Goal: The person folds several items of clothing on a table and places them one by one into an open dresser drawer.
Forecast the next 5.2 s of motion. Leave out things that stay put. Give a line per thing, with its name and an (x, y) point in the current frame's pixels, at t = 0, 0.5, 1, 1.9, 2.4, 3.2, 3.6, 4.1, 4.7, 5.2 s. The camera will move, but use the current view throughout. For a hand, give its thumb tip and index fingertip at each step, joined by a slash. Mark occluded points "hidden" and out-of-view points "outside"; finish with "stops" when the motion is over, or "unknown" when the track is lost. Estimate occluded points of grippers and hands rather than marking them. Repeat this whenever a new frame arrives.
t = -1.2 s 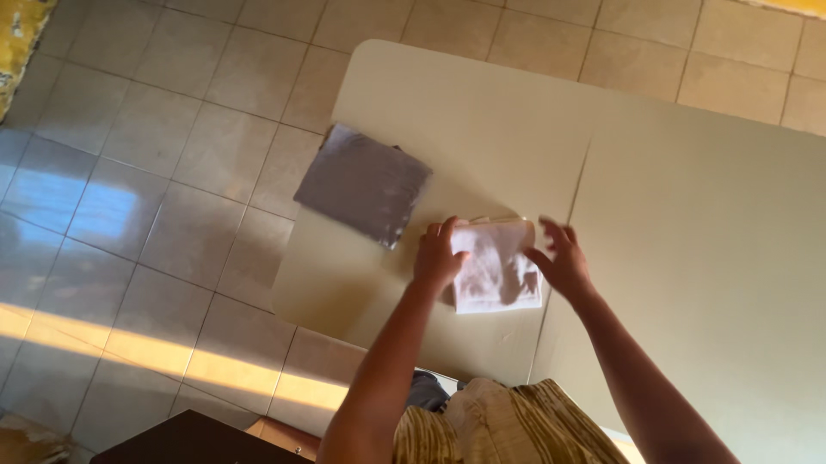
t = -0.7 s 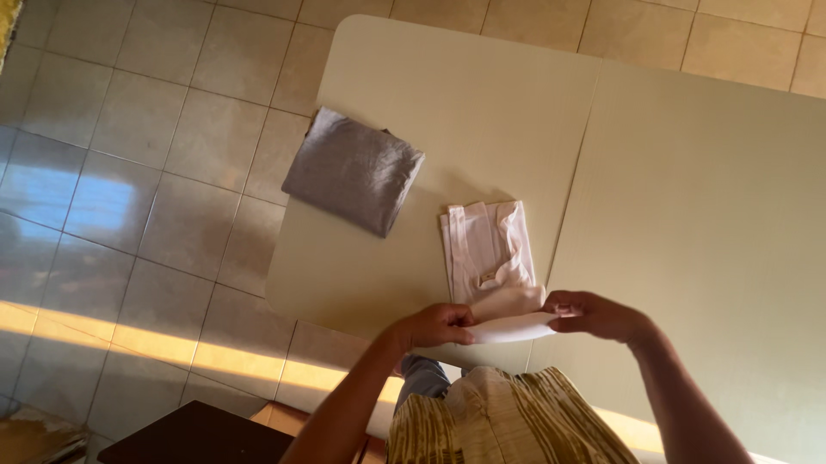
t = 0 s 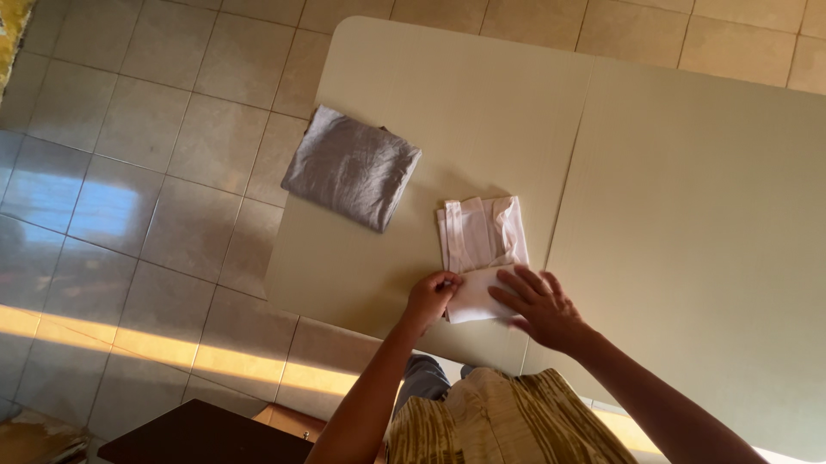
pale pinkish-white garment: (483, 260) (487, 247) (486, 239) (259, 393) (191, 417) (193, 401) (211, 391) (209, 390) (171, 409) (171, 409)
left hand: (457, 286)/(459, 283) (460, 262)/(455, 248) (456, 226)/(442, 225) (234, 409)/(259, 378) (226, 423)/(228, 406) (236, 408)/(214, 396) (239, 393)/(217, 394) (248, 396)/(229, 391) (208, 446)/(185, 449) (183, 444)/(148, 456)
right hand: (509, 320)/(494, 289) (505, 232)/(504, 225) (508, 221)/(522, 207) (260, 366)/(267, 343) (165, 413)/(159, 393) (204, 392)/(198, 372) (228, 393)/(238, 365) (220, 411)/(218, 391) (184, 425)/(180, 418) (189, 424)/(179, 417)

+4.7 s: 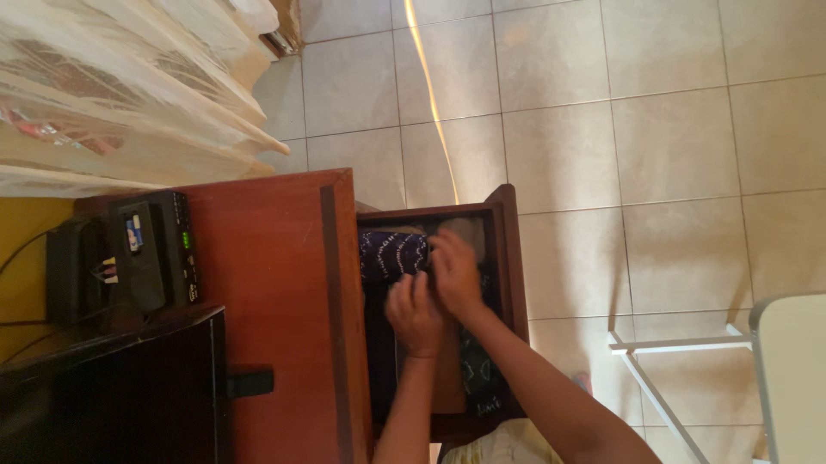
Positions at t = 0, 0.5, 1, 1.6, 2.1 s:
left hand: (427, 289)/(419, 273) (411, 255)/(387, 228) (413, 257)/(387, 228) (573, 334)/(572, 307) outside
right hand: (437, 254)/(435, 239) (430, 249)/(428, 230) (437, 267)/(446, 232) (684, 414)/(694, 410) outside

